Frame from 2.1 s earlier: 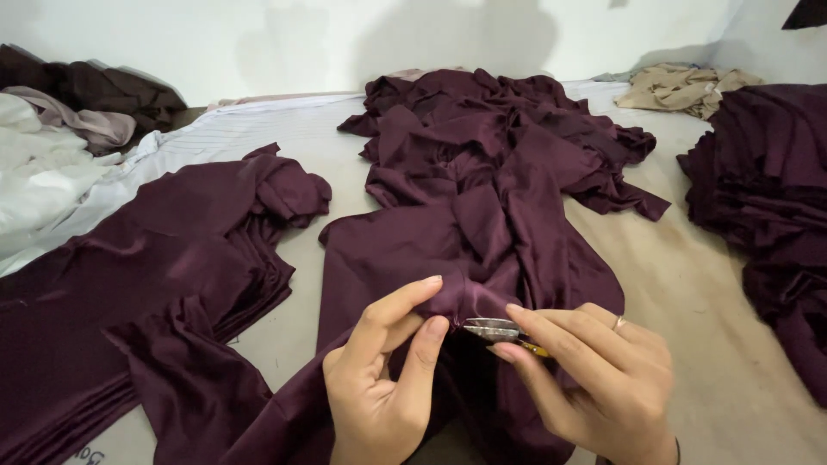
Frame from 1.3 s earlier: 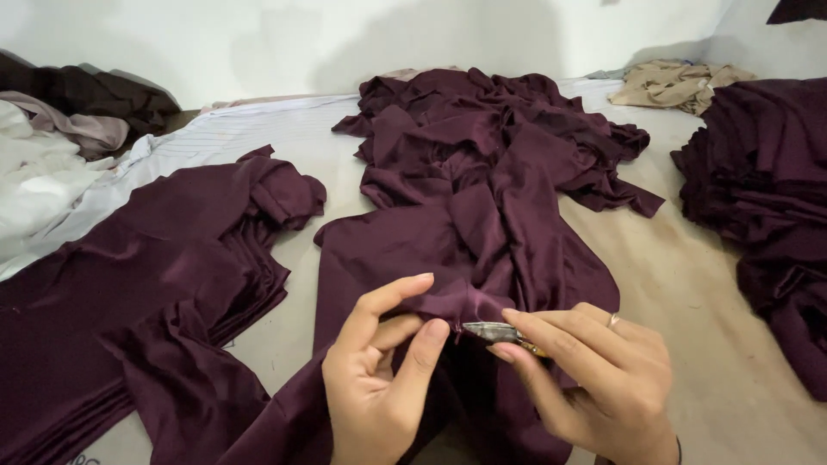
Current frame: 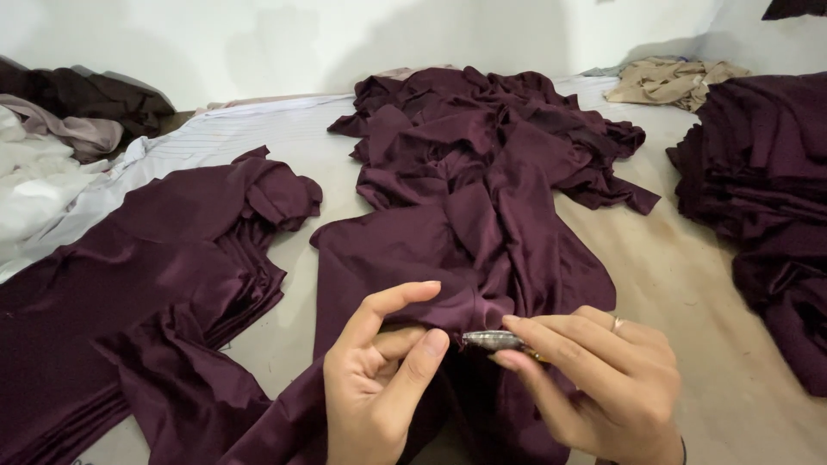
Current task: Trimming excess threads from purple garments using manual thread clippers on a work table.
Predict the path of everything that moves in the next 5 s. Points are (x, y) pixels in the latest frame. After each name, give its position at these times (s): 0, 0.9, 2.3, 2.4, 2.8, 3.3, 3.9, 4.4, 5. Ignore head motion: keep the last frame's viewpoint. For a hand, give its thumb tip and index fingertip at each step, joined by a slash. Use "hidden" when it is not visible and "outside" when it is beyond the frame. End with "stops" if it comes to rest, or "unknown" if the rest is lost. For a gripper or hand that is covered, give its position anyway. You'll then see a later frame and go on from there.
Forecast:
yellow-handled thread clippers: (507, 342) (513, 339) (514, 334) (517, 336) (546, 317) (539, 330) (532, 330) (537, 299) (511, 312)
left hand: (442, 335)/(442, 291) (446, 335)/(446, 290) (457, 340)/(445, 290) (458, 339)/(450, 324) (454, 337)/(457, 315) (453, 346)/(457, 352) (443, 298)/(452, 320) (442, 295)/(449, 318) (437, 307)/(451, 309)
right hand: (501, 344)/(506, 322) (504, 347)/(510, 322) (508, 338)/(511, 320) (508, 339)/(511, 320) (501, 381)/(515, 285) (500, 332)/(526, 358) (465, 347)/(472, 308) (497, 292)/(500, 283) (486, 324)/(493, 294)

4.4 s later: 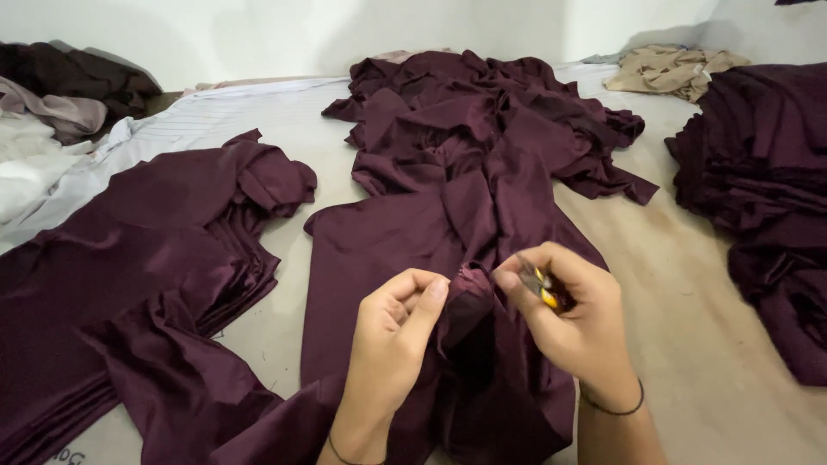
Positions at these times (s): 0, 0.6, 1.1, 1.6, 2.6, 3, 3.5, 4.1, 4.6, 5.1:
yellow-handled thread clippers: (541, 287) (516, 300) (530, 303) (522, 304) (543, 304) (521, 319) (532, 298) (536, 338) (538, 334) (523, 311)
purple satin garment: (446, 329) (450, 332) (461, 331) (450, 330) (456, 331) (452, 330) (458, 340) (455, 350) (458, 348) (448, 343)
left hand: (443, 282)/(450, 306) (441, 295)/(454, 296) (452, 299)/(465, 299) (436, 285)/(453, 287) (448, 296)/(462, 292) (446, 282)/(458, 278) (490, 325)/(491, 321) (475, 323)/(474, 327) (477, 320)/(477, 327) (410, 276)/(423, 281)
right hand: (501, 280)/(504, 271) (490, 312)/(498, 281) (502, 309)/(506, 289) (496, 314)/(505, 288) (500, 326)/(522, 271) (467, 304)/(477, 315) (496, 291)/(512, 316) (515, 353)/(512, 353) (508, 348)/(509, 356) (471, 324)/(497, 343)

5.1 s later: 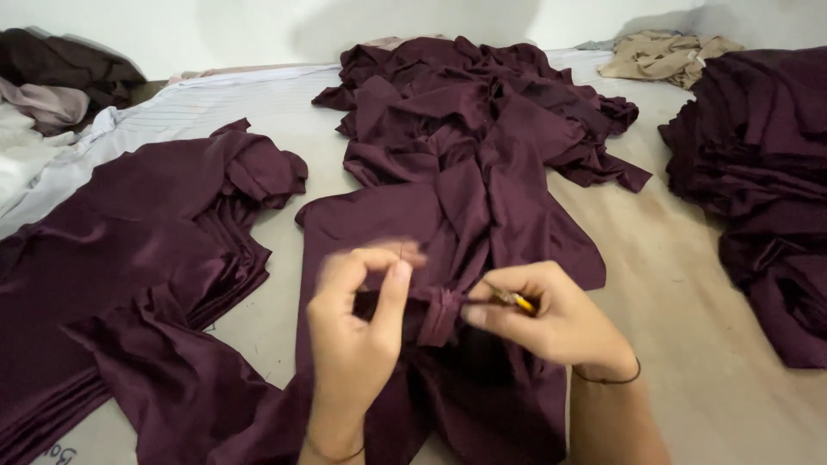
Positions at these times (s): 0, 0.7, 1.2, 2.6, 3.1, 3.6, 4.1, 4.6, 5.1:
yellow-handled thread clippers: (514, 300) (552, 250) (542, 249) (505, 241) (593, 207) (523, 239) (511, 248) (500, 263) (494, 277)
left hand: (399, 266)/(413, 271) (465, 313)/(449, 300) (401, 247)/(419, 271) (455, 263)/(452, 275) (442, 266)/(430, 278) (455, 275)/(455, 263) (455, 269)/(440, 244) (426, 253)/(434, 257) (435, 263)/(441, 268)
right hand: (463, 313)/(489, 332) (531, 257)/(540, 277) (496, 250)/(490, 250) (478, 241)/(492, 274) (563, 198)/(568, 238) (483, 235)/(481, 263) (465, 267)/(463, 258) (463, 289)/(457, 284) (464, 291)/(453, 292)

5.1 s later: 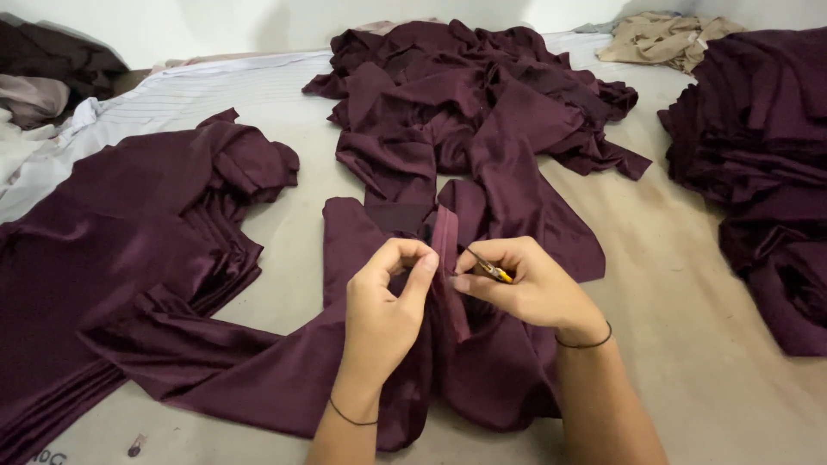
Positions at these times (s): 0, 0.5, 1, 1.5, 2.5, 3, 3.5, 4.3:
yellow-handled thread clippers: (491, 269) (524, 267) (508, 284) (507, 277) (519, 270) (526, 230) (516, 243) (509, 251)
purple satin garment: (437, 325) (441, 327) (445, 325) (446, 326) (443, 326) (440, 327) (453, 327) (460, 325)
left hand: (430, 256)/(436, 261) (430, 255)/(433, 259) (442, 261)/(445, 264) (447, 264)/(451, 264) (439, 257)/(442, 264) (403, 325)/(397, 329) (461, 287)/(454, 274) (454, 277)/(451, 277)
right hand: (460, 284)/(449, 285) (500, 278)/(502, 248) (486, 289)/(488, 274) (488, 288)/(489, 263) (499, 284)/(503, 256) (479, 239)/(503, 265) (474, 252)/(483, 278) (467, 252)/(473, 284)

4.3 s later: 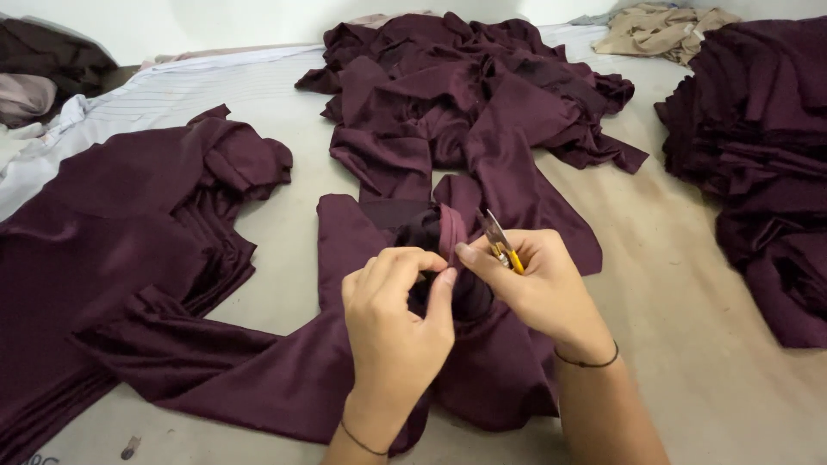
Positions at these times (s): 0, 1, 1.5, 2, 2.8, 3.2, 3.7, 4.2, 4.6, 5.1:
yellow-handled thread clippers: (504, 247) (510, 228) (507, 246) (484, 270) (504, 246) (496, 237) (502, 216) (527, 201) (533, 199) (522, 209)
purple satin garment: (455, 323) (441, 325) (434, 322) (435, 324) (433, 324) (436, 325) (433, 309) (454, 318) (448, 317) (436, 319)
left hand: (449, 274)/(445, 275) (430, 277)/(431, 295) (413, 250)/(421, 260) (426, 247)/(432, 257) (418, 246)/(426, 253) (421, 249)/(427, 255) (497, 348)/(459, 364) (461, 280)/(453, 277) (448, 283)/(457, 281) (411, 262)/(403, 234)
right hand: (462, 249)/(468, 281) (475, 233)/(499, 263) (487, 251)/(474, 229) (465, 277)/(465, 270) (478, 259)/(480, 236) (448, 254)/(471, 267) (468, 219)/(487, 247) (488, 198)/(496, 217) (492, 194)/(500, 214) (479, 209)/(484, 216)

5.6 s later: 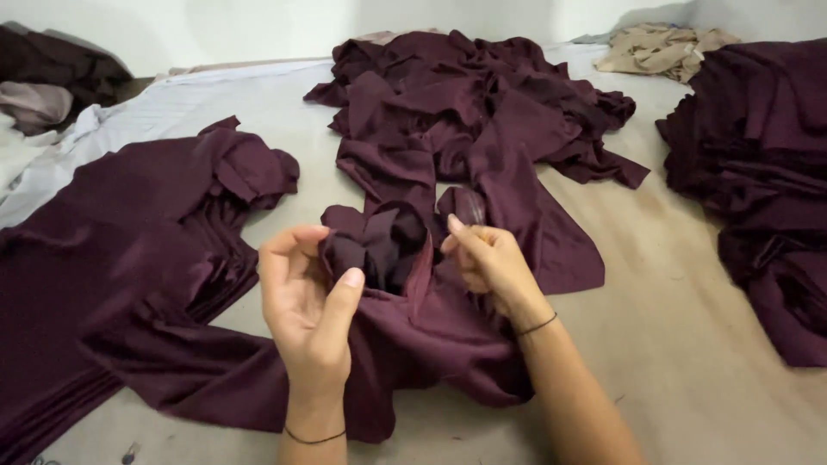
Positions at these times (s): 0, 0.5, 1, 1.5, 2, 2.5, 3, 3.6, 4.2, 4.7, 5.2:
yellow-handled thread clippers: (473, 220) (473, 239) (518, 219) (546, 228) (617, 216) (584, 274) (627, 271) (508, 317) (533, 279) (482, 323) (517, 321)
purple satin garment: (407, 323) (409, 324) (447, 312) (435, 315) (443, 318) (422, 318) (427, 342) (455, 366) (446, 352) (433, 360) (438, 360)
left hand: (354, 272)/(322, 237) (329, 288)/(340, 241) (483, 324)/(469, 286) (422, 294)/(399, 302) (404, 317)/(356, 336) (373, 398)/(344, 387) unknown
right hand: (450, 219)/(448, 252) (467, 250)/(455, 229) (504, 248)/(495, 220) (511, 251)/(513, 222) (592, 206)/(584, 212) (566, 278)/(578, 289) (600, 263)/(612, 274) (470, 331)/(463, 330) (472, 288)/(469, 262) (441, 338)/(433, 318) (451, 325)/(454, 283)

